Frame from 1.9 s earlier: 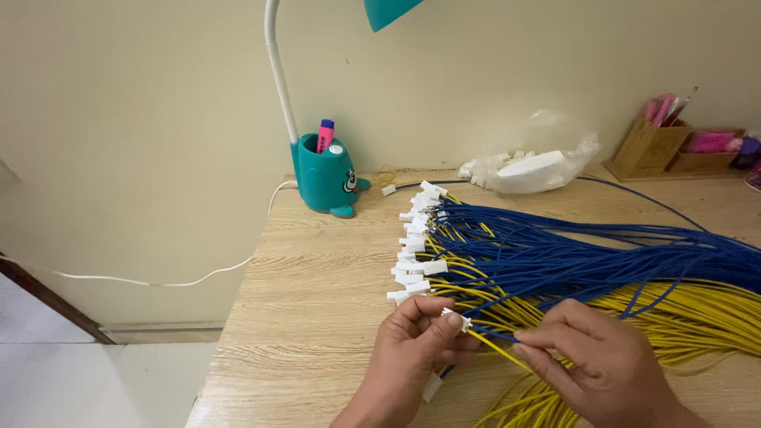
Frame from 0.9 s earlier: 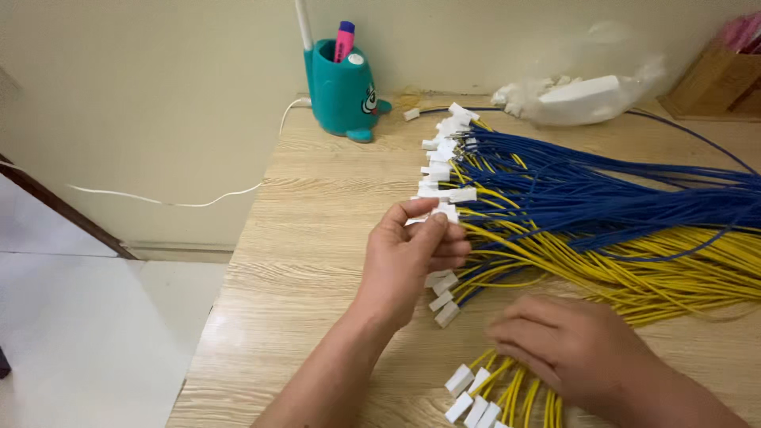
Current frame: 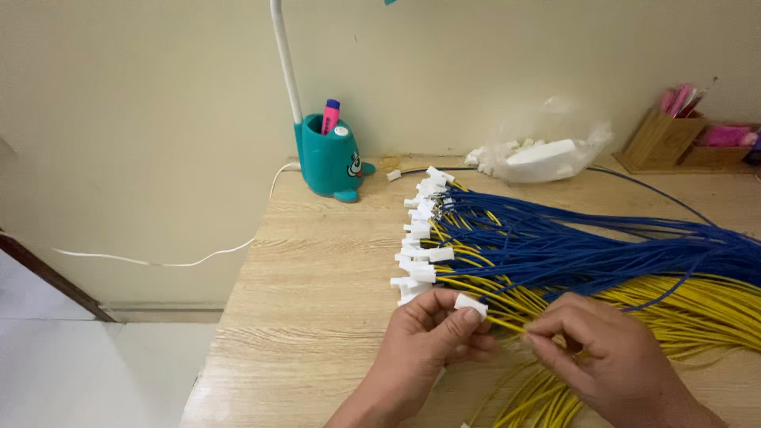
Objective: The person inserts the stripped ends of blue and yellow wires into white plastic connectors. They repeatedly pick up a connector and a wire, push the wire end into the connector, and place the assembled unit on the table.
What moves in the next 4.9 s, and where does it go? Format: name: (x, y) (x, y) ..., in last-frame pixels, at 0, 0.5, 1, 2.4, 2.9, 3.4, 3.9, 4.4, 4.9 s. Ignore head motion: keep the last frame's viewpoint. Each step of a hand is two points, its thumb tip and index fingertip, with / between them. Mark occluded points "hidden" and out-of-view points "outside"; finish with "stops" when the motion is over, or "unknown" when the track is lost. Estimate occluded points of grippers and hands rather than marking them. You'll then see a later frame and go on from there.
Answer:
yellow wire with white connector: (473, 307) (465, 311) (464, 308) (465, 305) (466, 307) (470, 309) (481, 322) (458, 295) (461, 292)
blue wire: hidden hidden (470, 205) (519, 315) (514, 312) (513, 313) (503, 322) (488, 291) (489, 289)
left hand: (475, 315)/(474, 310) (470, 315)/(467, 297) (469, 313)/(469, 298) (465, 308)/(464, 297) (465, 311)/(465, 300) (467, 313)/(467, 303) (484, 326)/(484, 320) (453, 296)/(452, 269) (459, 303)/(467, 287)
right hand: (529, 339)/(532, 341) (478, 215)/(476, 207) (481, 215)/(485, 205) (536, 315)/(529, 312) (529, 316)/(527, 310) (525, 319)/(522, 315) (512, 325)/(509, 325) (474, 396)/(466, 386) (478, 406)/(485, 409)

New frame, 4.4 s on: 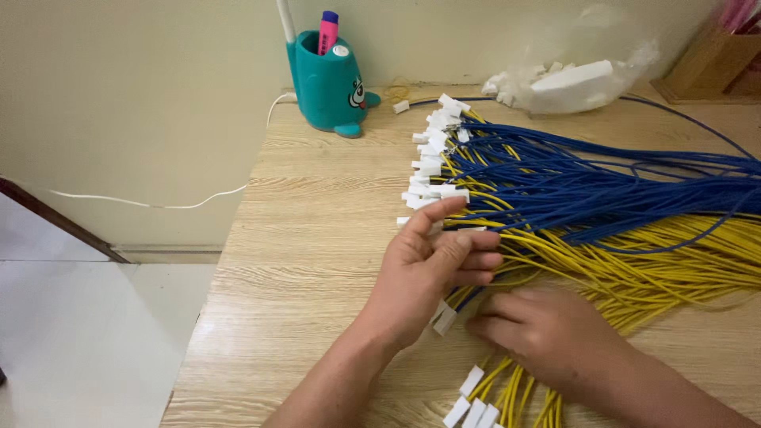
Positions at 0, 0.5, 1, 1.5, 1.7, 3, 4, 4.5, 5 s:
yellow wire with white connector: hidden hidden (491, 262) (479, 253) (479, 249) (480, 251) (492, 267) (488, 260) (486, 260)
blue wire: hidden hidden hidden hidden (481, 167) (548, 271) stops
blue wire: hidden hidden hidden hidden hidden (597, 273) (628, 296) stops
left hand: (467, 234)/(466, 206) (473, 242)/(481, 225) (474, 239)/(488, 241) (484, 251)/(489, 245) (486, 250)/(489, 243) (483, 255)/(485, 238) (494, 273)/(498, 257) (487, 261)/(492, 251) (487, 262)/(492, 252)
right hand: (482, 335)/(475, 326) (487, 345)/(494, 347) (529, 281)/(530, 276) (492, 175)/(480, 165) (491, 179)/(485, 169) (569, 272)/(557, 265) (560, 275)/(557, 269) stops

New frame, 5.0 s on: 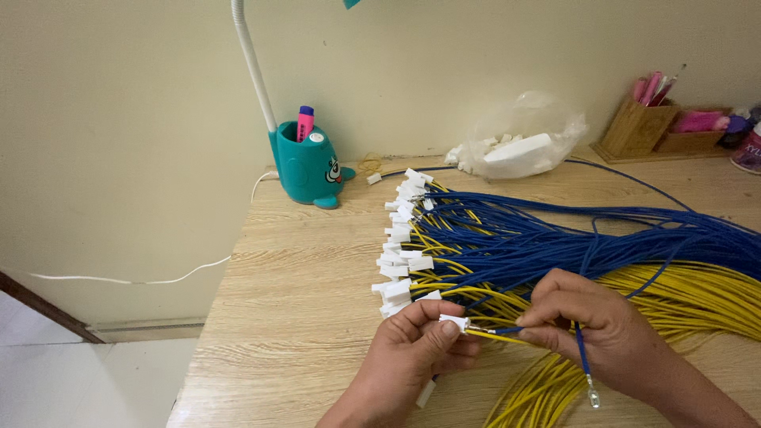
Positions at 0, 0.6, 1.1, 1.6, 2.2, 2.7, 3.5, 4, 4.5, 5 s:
yellow wire with white connector: (455, 323) (455, 325) (454, 321) (455, 324) (456, 327) (469, 333) hidden hidden hidden hidden
blue wire: (508, 331) (507, 328) (504, 325) (498, 329) (497, 330) (488, 333) hidden hidden hidden hidden
blue wire: (583, 351) (578, 349) (574, 348) (567, 351) (561, 356) (547, 361) (525, 359) (469, 308) (489, 250) (503, 280)
yellow wire with white connector: hidden hidden hidden hidden hidden hidden outside outside (431, 317) (436, 284)
left hand: (455, 326)/(460, 315) (456, 326)/(461, 317) (456, 326)/(460, 313) (457, 328)/(462, 315) (453, 326)/(461, 319) (468, 333)/(475, 326) (414, 291)/(411, 270) outside (442, 292)/(453, 283) (439, 291)/(431, 258)
right hand: (522, 335)/(521, 329) (520, 332)/(518, 329) (516, 333)/(515, 327) (510, 336)/(502, 327) (506, 336)/(501, 332) (495, 340)/(493, 335) (489, 338)/(482, 326) (460, 287)/(450, 270) (515, 257)/(497, 242) (523, 281)/(511, 266)

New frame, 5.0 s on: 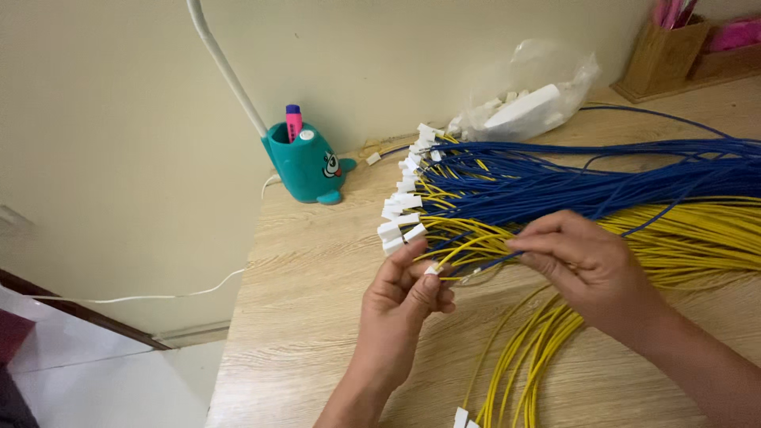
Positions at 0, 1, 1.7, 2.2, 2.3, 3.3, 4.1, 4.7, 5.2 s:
blue wire: (502, 259) (505, 307) (502, 282) (511, 287) (512, 290) (512, 290) (507, 286) stops
yellow wire with white connector: (434, 271) (465, 300) (459, 295) (458, 297) (458, 297) (457, 296) stops
left hand: (434, 279)/(426, 245) (463, 302)/(465, 284) (459, 296)/(457, 279) (458, 297)/(458, 281) (459, 297)/(459, 280) (455, 295)/(456, 278) stops
right hand: (524, 257)/(508, 244) (530, 301)/(522, 297) (529, 278)/(523, 277) (538, 286)/(538, 283) (536, 288)/(541, 286) (538, 288)/(547, 290) (525, 285)/(524, 280) (527, 286)/(529, 285) (525, 287)/(529, 286)

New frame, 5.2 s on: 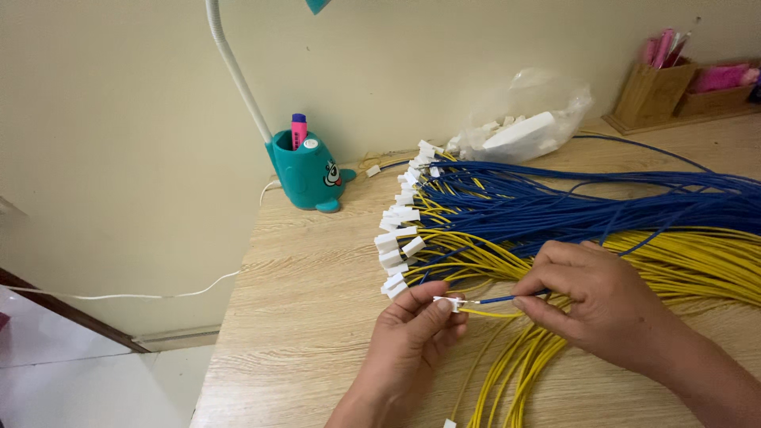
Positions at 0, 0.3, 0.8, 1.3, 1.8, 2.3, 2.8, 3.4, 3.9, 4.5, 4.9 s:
blue wire: (497, 300) (484, 305) (477, 308) (443, 270) hidden hidden hidden hidden hidden hidden hidden
yellow wire with white connector: (449, 303) (453, 306) (450, 306) (412, 281) hidden hidden hidden hidden hidden hidden hidden
yellow wire with white connector: hidden hidden outside outside (420, 273) (420, 288) (430, 287) (426, 283) (442, 296) (451, 300) (454, 302)
blue wire: hidden hidden hidden hidden hidden hidden (463, 166) (491, 206) (507, 283) (498, 294) (486, 302)
left hand: (450, 305)/(445, 290) (453, 306)/(450, 293) (452, 307)/(450, 293) (414, 287)/(408, 270) (403, 285)/(427, 277) (427, 292)/(428, 271) (432, 293)/(432, 274) (431, 288)/(426, 273) (441, 295)/(446, 286) (453, 298)/(453, 291) (460, 302)/(457, 296)
right hand: (516, 302)/(520, 301) (501, 305)/(503, 306) (492, 309)/(488, 307) (472, 362)/(472, 359) (508, 286)/(510, 282) (509, 186)/(506, 186) (470, 176)/(469, 161) (517, 204)/(516, 204) (530, 283)/(529, 284) (517, 294)/(517, 292) (502, 305)/(505, 304)

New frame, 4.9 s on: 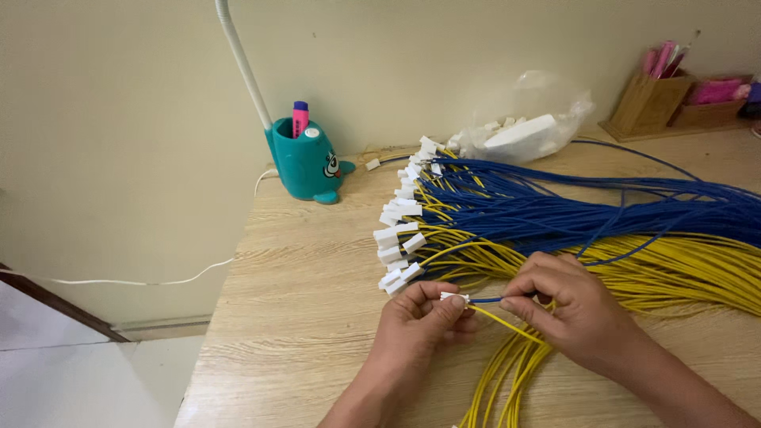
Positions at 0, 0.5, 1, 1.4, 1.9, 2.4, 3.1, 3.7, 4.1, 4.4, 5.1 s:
yellow wire with white connector: (455, 300) (459, 299) (459, 304) (446, 290) (409, 275) hidden hidden hidden hidden hidden hidden
blue wire: (486, 301) (487, 301) (482, 308) (466, 292) (443, 262) hidden hidden hidden hidden hidden hidden
yellow wire with white connector: hidden hidden hidden outside outside (435, 348) (433, 285) (438, 285) stops
small bunch of blue wires: hidden hidden hidden hidden hidden hidden hidden (462, 162) (458, 164) (456, 165) (519, 320)
left hand: (461, 300)/(457, 294) (463, 301)/(459, 293) (464, 306)/(462, 297) (450, 292)/(448, 280) (420, 279)/(421, 265) (424, 274)/(447, 288) (434, 287)/(437, 274) (438, 287)/(443, 271) stops
right hand: (502, 304)/(506, 303) (502, 305)/(498, 302) (490, 310)/(489, 313) (480, 307)/(469, 292) (475, 400)/(474, 394) (497, 320)/(489, 319) (527, 241)/(522, 243) (473, 176)/(478, 175) (470, 177)/(471, 173) (470, 178)/(471, 177) (501, 284)/(504, 283)

